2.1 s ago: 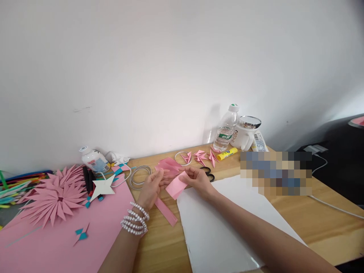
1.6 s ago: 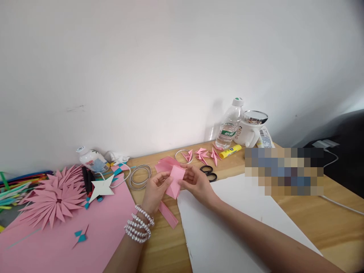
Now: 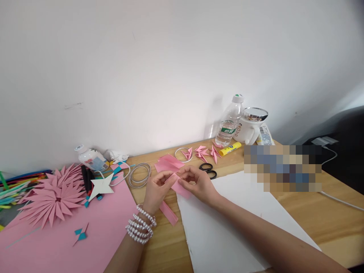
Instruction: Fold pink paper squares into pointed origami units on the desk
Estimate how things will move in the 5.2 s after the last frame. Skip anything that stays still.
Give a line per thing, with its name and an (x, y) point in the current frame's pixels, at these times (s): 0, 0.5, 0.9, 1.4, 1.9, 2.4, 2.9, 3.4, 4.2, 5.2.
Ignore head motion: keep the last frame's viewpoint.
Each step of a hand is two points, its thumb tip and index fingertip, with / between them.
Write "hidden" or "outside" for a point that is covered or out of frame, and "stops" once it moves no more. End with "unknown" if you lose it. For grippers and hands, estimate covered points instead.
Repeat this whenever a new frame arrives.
small pink folding paper: (177, 185) (176, 180) stops
left hand: (177, 178)/(177, 176) (169, 174)/(168, 172) (166, 172)/(164, 169) (165, 173)/(164, 170) (166, 174)/(164, 171) (170, 175)/(170, 171) (170, 175)/(171, 173) (170, 177)/(171, 173) (173, 177)/(172, 179) (172, 176)/(171, 177)

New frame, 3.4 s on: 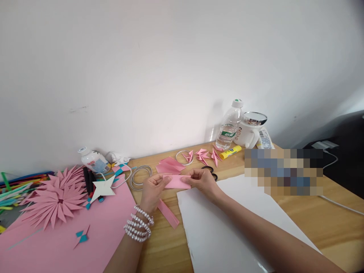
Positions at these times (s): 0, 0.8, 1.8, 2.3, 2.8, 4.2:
left hand: (172, 180)/(172, 176) (175, 179)/(174, 181) (174, 178)/(173, 179) (173, 176)/(174, 176) (182, 187)/(179, 180) (179, 184)/(177, 177)
right hand: (184, 181)/(187, 182) (180, 187)/(184, 178) (183, 181)/(185, 175) (182, 182)/(180, 179) (182, 181)/(181, 178) (182, 185)/(183, 174)

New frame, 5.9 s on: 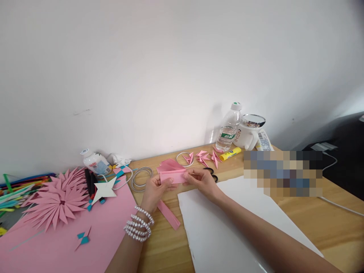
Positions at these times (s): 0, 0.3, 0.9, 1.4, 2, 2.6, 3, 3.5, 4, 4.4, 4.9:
small pink folding paper: (173, 177) (175, 179) (173, 175) (176, 174) (177, 174) (178, 175) (178, 175) (178, 178) (181, 182) stops
left hand: (175, 181)/(173, 176) (174, 179)/(173, 176) (174, 181)/(168, 168) (172, 179)/(169, 168) (174, 181)/(175, 174) (174, 180)/(175, 176) (174, 180)/(175, 175) (172, 178)/(174, 175) (176, 181)/(177, 179) (178, 185)/(177, 178) (172, 182)/(173, 178)
right hand: (185, 177)/(185, 179) (187, 176)/(183, 180) (184, 179)/(182, 184) (183, 181)/(181, 178) (183, 183)/(187, 181) (183, 182)/(180, 181) (183, 183)/(183, 179) (185, 180)/(185, 169) (182, 185)/(183, 183) (183, 184)/(184, 182) (186, 186)/(182, 177)

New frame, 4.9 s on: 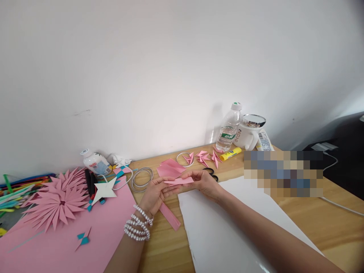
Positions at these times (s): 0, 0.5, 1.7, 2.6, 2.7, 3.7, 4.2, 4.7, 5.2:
small pink folding paper: (179, 181) (178, 177) (177, 184) (183, 177) (185, 173) (181, 181) (180, 182) (180, 178) (178, 175)
left hand: (172, 183)/(173, 179) (177, 184)/(178, 179) (180, 187)/(176, 187) (176, 189)/(182, 181) (176, 187)/(181, 179) (177, 182)/(175, 176) (175, 180)/(176, 178) (170, 182)/(173, 177) (175, 182)/(174, 181)
right hand: (186, 186)/(182, 177) (184, 180)/(183, 180) (187, 185)/(180, 179) (187, 177)/(188, 175) (188, 174)/(190, 174) (188, 174)/(191, 171) (184, 181)/(187, 175) (188, 174)/(186, 172) (186, 175)/(182, 175)

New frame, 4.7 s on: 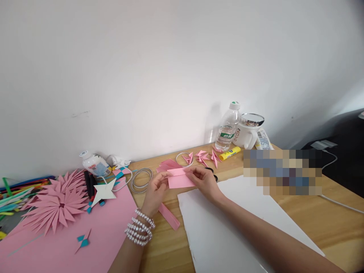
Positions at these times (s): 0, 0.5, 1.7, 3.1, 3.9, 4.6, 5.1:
left hand: (170, 182)/(172, 177) (174, 182)/(173, 182) (175, 180)/(177, 177) (178, 183)/(178, 179) (179, 185)/(178, 182) (176, 181)/(176, 179) (176, 182)/(175, 177)
right hand: (187, 174)/(186, 173) (185, 176)/(182, 176) (183, 182)/(181, 177) (183, 184)/(182, 182) (183, 189)/(180, 178) (184, 186)/(180, 179) (183, 186)/(179, 179)

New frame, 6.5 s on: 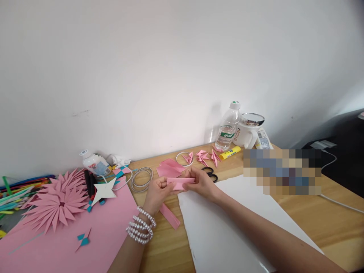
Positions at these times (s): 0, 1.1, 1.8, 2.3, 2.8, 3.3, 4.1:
left hand: (180, 185)/(179, 182) (176, 187)/(177, 177) (172, 181)/(172, 177) (179, 185)/(177, 181) (178, 182)/(174, 179) (172, 179)/(171, 178) (171, 179)/(170, 179)
right hand: (183, 188)/(188, 180) (185, 185)/(185, 178) (184, 182)/(181, 176) (182, 185)/(180, 181) (182, 185)/(183, 183) stops

